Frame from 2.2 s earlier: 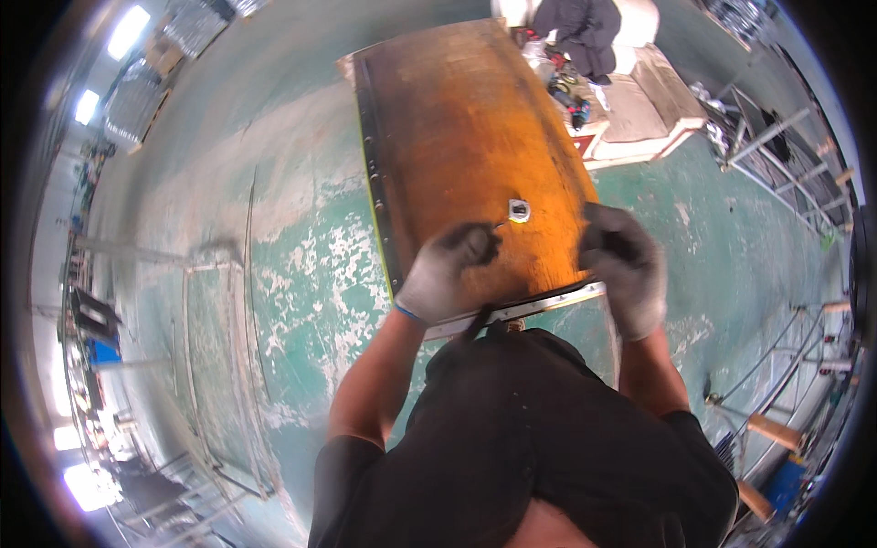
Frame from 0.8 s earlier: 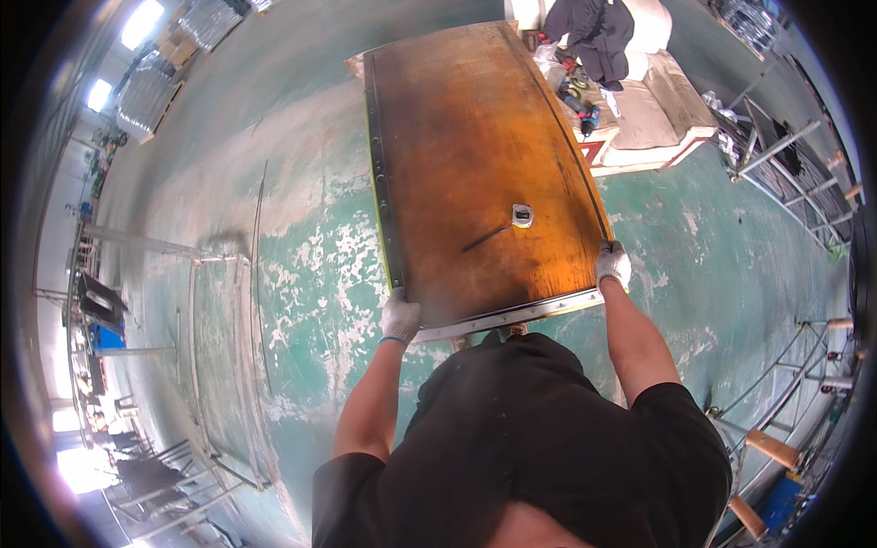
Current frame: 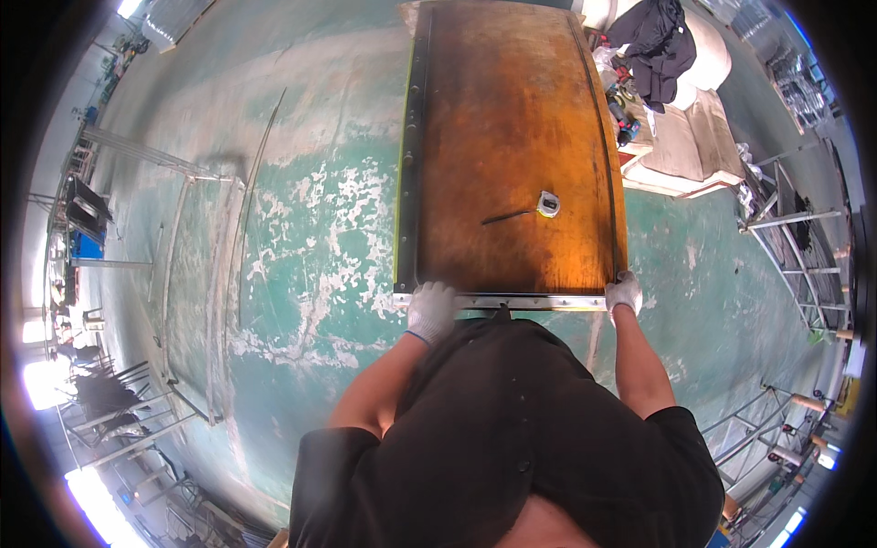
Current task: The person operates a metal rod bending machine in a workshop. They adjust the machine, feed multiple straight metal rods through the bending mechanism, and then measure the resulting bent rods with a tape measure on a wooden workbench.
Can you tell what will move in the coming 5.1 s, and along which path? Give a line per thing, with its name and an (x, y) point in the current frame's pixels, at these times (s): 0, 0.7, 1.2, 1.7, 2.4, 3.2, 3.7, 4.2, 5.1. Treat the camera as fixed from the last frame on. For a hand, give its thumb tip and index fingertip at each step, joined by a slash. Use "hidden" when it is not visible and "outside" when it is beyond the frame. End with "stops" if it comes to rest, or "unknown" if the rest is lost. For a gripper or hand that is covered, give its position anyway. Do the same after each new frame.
green and silver tape measure: (548, 204) (548, 204) (548, 204) (545, 200) (504, 275) (504, 277) (482, 282) (432, 272) (373, 279)
left hand: (448, 305)/(449, 297) (449, 305)/(447, 295) (446, 306)/(445, 294) (454, 286)/(453, 279) (506, 281)/(503, 272) (516, 293)/(515, 269) (491, 286)/(488, 275) (432, 278)/(432, 279) (374, 277)/(365, 284)
right hand: (615, 284)/(620, 274) (613, 288)/(618, 275) (601, 279)/(613, 265) (539, 206)/(538, 189) (503, 297)/(506, 264) (517, 273)/(511, 276) (531, 277)/(530, 280) (612, 263)/(603, 264) (615, 287)/(629, 283)

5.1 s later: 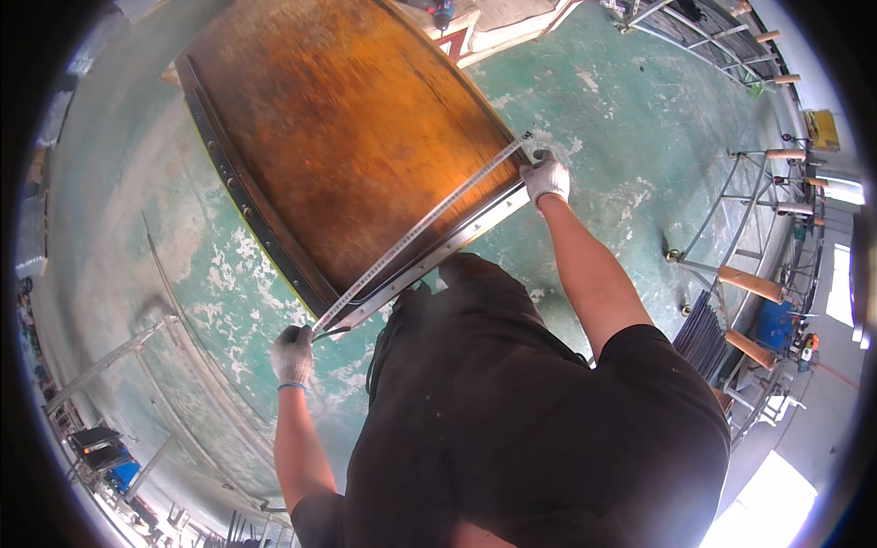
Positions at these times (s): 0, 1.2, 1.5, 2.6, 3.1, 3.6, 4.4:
green and silver tape measure: (300, 338) (306, 320) (309, 316) (330, 307) stops
left hand: (306, 327)/(306, 336) (314, 311)/(306, 320) (318, 308)/(308, 317) (330, 304)/(319, 313) stops
right hand: (523, 169)/(535, 155) (533, 162)/(537, 149) (537, 159)/(540, 146) (544, 157)/(549, 142) (544, 157)/(545, 139) (543, 162)/(554, 145) (539, 167)/(551, 150)

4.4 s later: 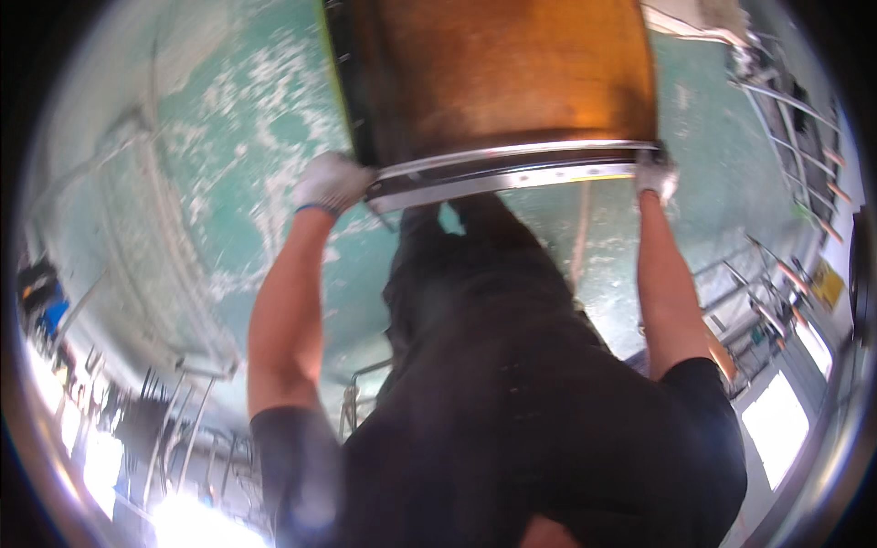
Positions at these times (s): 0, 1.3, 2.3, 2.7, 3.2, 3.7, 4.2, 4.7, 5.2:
green and silver tape measure: (351, 177) (344, 173) (351, 168) (351, 171) (353, 171) (346, 170) (329, 176) (221, 171) (196, 119)
left hand: (372, 169)/(344, 180) (368, 163)/(341, 171) (372, 161)/(346, 167) (372, 163)/(346, 170) (374, 164)/(345, 171) (370, 165)/(347, 170) (358, 152)/(348, 169) (231, 161)/(231, 173) (205, 107)/(209, 115)
right hand: (641, 149)/(657, 142) (636, 140)/(657, 134) (650, 143)/(660, 133) (652, 143)/(660, 134) (650, 143)/(660, 133) (652, 141)/(660, 130) (566, 130)/(599, 112) (473, 140)/(512, 114) (284, 77)/(295, 72)

